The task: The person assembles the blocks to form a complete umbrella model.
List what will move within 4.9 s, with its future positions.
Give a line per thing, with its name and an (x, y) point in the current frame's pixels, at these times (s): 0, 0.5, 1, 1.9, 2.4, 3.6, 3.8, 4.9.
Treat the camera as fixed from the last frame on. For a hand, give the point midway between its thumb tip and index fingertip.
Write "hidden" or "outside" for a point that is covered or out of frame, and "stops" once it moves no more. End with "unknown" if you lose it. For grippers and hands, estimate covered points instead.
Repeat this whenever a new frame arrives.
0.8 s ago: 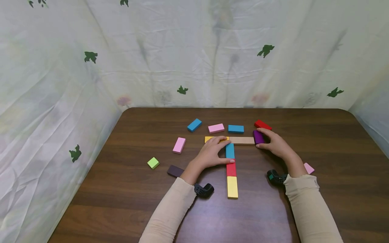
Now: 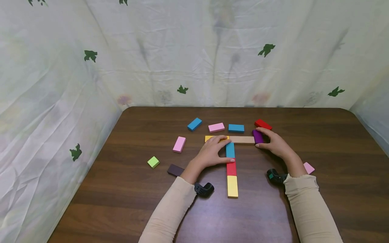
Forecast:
blue block: (236, 128) (236, 128) (236, 128) (236, 128) (236, 128) (241, 124) (243, 123) (249, 124)
right hand: (250, 136) (251, 135) (252, 131) (239, 124) (234, 126) (238, 124) (241, 123) (246, 123)

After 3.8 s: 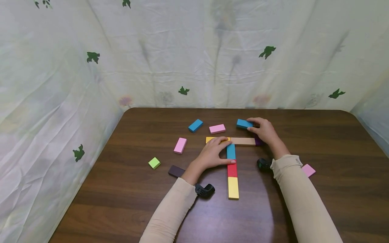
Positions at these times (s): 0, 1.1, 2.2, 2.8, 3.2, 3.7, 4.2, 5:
right hand: (241, 124) (247, 124) (248, 125) (249, 125) (249, 125) (251, 120) (261, 120) (267, 125)

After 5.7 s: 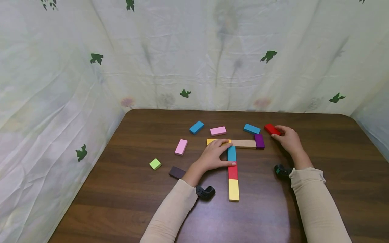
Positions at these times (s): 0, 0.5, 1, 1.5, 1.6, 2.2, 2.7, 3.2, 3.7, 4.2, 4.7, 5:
red block: (272, 130) (272, 127) (266, 123) (255, 119) (254, 119) (244, 120) (240, 121) (238, 121) stops
right hand: (268, 131) (268, 127) (262, 124) (252, 120) (250, 120) (241, 121) (237, 121) (234, 122) stops

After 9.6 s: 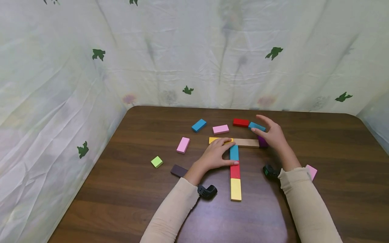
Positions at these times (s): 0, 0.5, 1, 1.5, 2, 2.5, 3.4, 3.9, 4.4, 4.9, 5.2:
right hand: (248, 122) (249, 129) (249, 133) stops

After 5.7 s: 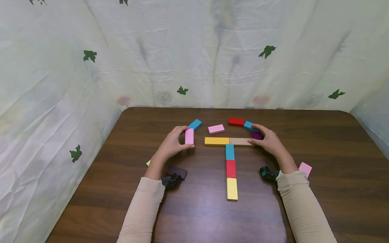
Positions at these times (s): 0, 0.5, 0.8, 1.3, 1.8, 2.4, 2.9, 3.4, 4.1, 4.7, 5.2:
pink block: (189, 136) (197, 136) (199, 137) stops
pink block: (216, 129) (216, 129) (216, 129) (216, 129) (216, 129) (216, 129) (216, 129) (216, 129) (217, 128) (215, 125) (209, 123)
left hand: (186, 137) (194, 136) (196, 136) (196, 137) (197, 137) (199, 135) (204, 128) (209, 126) (209, 127) (208, 125) (202, 122)

